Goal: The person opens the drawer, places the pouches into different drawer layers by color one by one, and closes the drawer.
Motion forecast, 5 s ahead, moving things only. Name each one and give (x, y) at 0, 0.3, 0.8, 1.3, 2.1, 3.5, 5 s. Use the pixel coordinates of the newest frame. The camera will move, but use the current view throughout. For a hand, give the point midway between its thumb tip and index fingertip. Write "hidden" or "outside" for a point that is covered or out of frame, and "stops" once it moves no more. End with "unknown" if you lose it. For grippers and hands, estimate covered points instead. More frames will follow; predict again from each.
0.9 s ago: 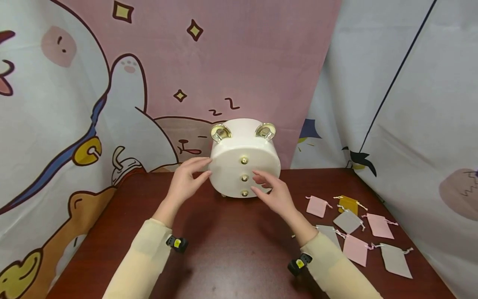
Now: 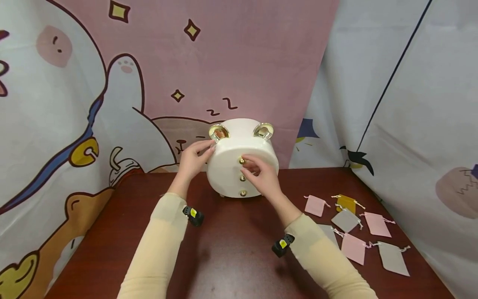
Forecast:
white drawer with gold knob: (242, 157) (242, 157) (241, 158) (243, 167) (244, 184) stops
right hand: (247, 164) (246, 162) (245, 162) (247, 171) (248, 191) (281, 209) (330, 226)

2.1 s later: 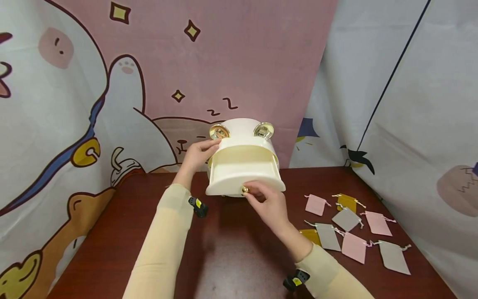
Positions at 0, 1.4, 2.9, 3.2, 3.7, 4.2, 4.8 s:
right hand: (248, 191) (282, 208) (330, 225) (329, 225) (328, 225) (327, 227) (332, 220)

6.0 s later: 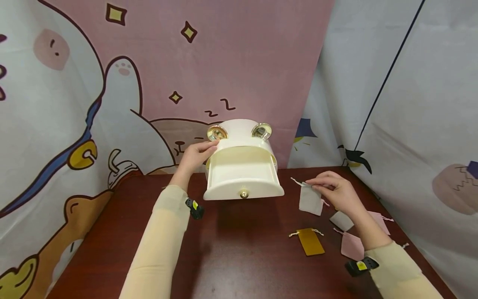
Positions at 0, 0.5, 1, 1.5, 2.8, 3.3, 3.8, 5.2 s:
gray drawstring pouch: (311, 200) (302, 186) (288, 175) (266, 164) (244, 171) stops
right hand: (316, 185) (309, 172) (296, 159) (271, 148) (255, 147) (277, 159) (301, 172) (352, 205)

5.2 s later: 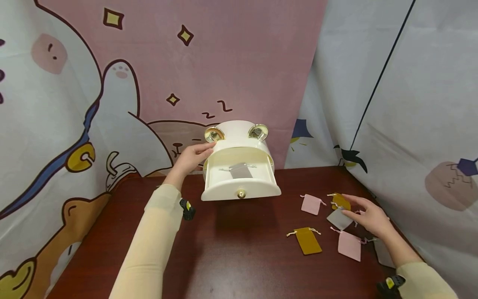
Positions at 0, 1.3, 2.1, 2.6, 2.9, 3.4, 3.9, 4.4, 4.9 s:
gray drawstring pouch: (340, 218) (340, 218) (340, 218) (341, 220) (342, 217) (337, 206) (323, 198) (307, 185) (294, 173)
right hand: (348, 204) (351, 213) (352, 214) (353, 213) (354, 207) (348, 195) (333, 187) (317, 175) (305, 160)

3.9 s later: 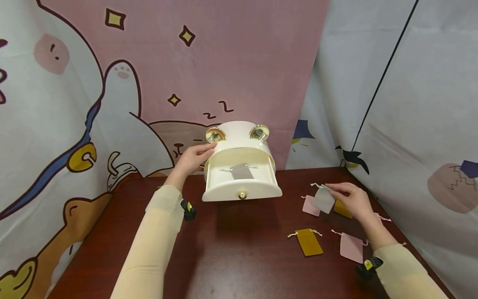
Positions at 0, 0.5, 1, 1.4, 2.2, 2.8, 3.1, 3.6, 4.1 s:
gray drawstring pouch: (324, 199) (308, 186) (295, 174) (286, 163) (250, 163) (233, 167) (229, 177) stops
right hand: (335, 189) (318, 176) (306, 161) (296, 150) (255, 150) (237, 151) (238, 150) (256, 157) (277, 170)

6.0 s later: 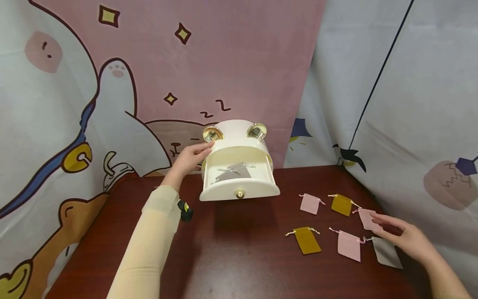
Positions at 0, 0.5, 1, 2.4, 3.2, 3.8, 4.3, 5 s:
gray drawstring pouch: (386, 252) (386, 252) (386, 252) (386, 252) (382, 247) (363, 229) (333, 209) (303, 185)
right hand: (378, 223) (384, 236) (385, 239) (383, 242) (385, 233) (366, 215) (338, 196) (308, 172)

